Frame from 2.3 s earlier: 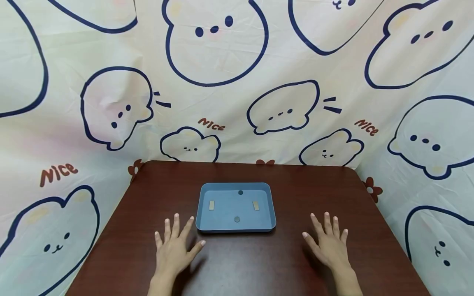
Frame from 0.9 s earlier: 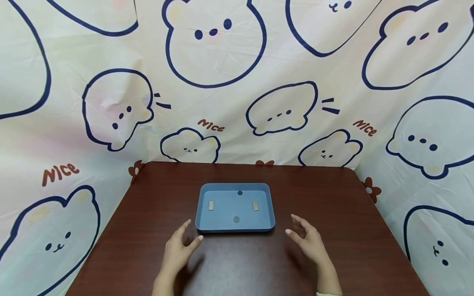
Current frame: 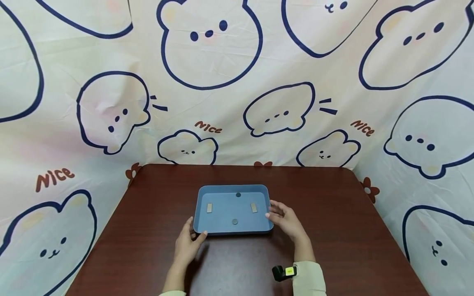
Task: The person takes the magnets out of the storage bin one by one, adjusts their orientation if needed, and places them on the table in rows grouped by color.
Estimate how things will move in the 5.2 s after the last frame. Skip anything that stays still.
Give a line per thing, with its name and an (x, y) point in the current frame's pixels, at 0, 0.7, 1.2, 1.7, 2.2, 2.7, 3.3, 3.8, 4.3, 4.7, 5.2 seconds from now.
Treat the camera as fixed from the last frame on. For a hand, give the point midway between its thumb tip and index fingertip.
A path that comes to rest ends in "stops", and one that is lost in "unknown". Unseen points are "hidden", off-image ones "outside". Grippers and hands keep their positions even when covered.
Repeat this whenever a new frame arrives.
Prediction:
silver rectangular magnet: (253, 207) (253, 207) (253, 207) (249, 210) (248, 211) (248, 212) (248, 211) (247, 206) (250, 207) (260, 210) (272, 211)
right hand: (263, 208) (250, 201) (245, 203) (244, 207) (243, 210) (245, 214) (245, 213) (244, 208) (248, 210) (257, 212) (270, 214)

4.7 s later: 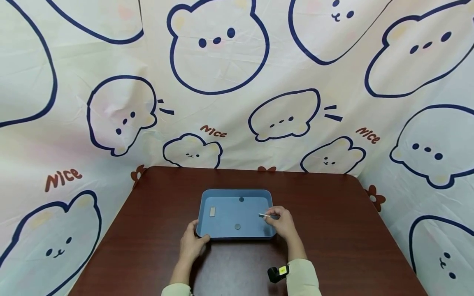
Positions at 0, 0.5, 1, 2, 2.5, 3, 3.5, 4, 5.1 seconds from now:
silver rectangular magnet: (263, 215) (276, 217) (288, 223) (300, 224) stops
right hand: (260, 218) (273, 219) (285, 224) (298, 227) (298, 227) (298, 225) (299, 223) (293, 219) (265, 212)

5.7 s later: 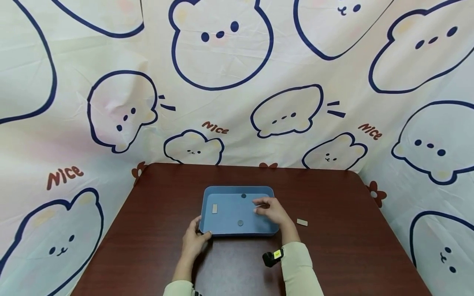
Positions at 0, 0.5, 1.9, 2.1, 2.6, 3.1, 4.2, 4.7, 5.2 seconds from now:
silver rectangular magnet: (215, 209) (215, 209) (215, 209) (215, 209) (214, 211) (212, 216) (216, 218) (219, 218) (223, 211)
right hand: (249, 207) (233, 207) (213, 209) (212, 209) (212, 211) (209, 215) (214, 222) (217, 219) (220, 212)

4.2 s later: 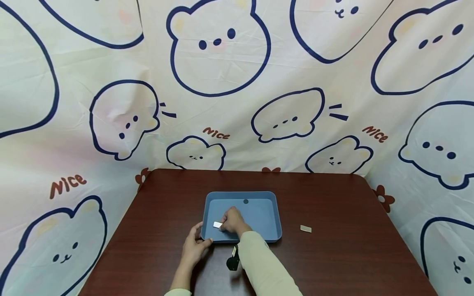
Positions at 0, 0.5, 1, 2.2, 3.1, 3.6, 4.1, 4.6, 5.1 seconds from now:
silver rectangular magnet: (218, 224) (220, 224) (224, 217) (254, 223) (285, 222) (300, 228) (316, 231) (325, 230) (331, 229)
right hand: (216, 228) (219, 226) (222, 219) (251, 225) (282, 225) (299, 229) (315, 233) (324, 232) (328, 230)

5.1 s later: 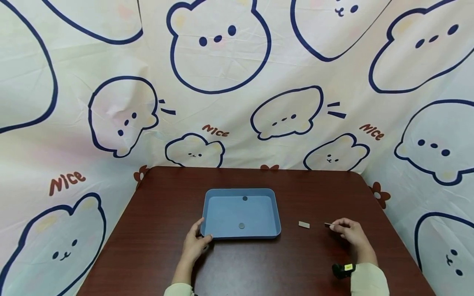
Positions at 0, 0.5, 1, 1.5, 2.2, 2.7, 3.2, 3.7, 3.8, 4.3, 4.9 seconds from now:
right hand: (326, 225) (326, 225) (328, 225) (329, 226) (325, 222) (314, 219) (299, 216) (282, 208) (278, 206) (260, 200) (250, 196)

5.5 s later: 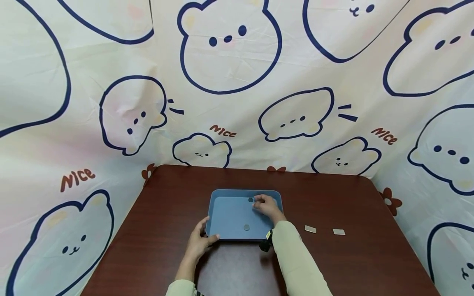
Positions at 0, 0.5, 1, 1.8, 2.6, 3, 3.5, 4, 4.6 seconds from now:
dark round magnet: (250, 200) (248, 202) (249, 207) (250, 213) (254, 217) (256, 220) (265, 233) (282, 239) (299, 243)
right hand: (249, 201) (244, 205) (244, 208) (245, 214) (248, 219) (250, 222) (259, 234) (276, 240) (294, 245)

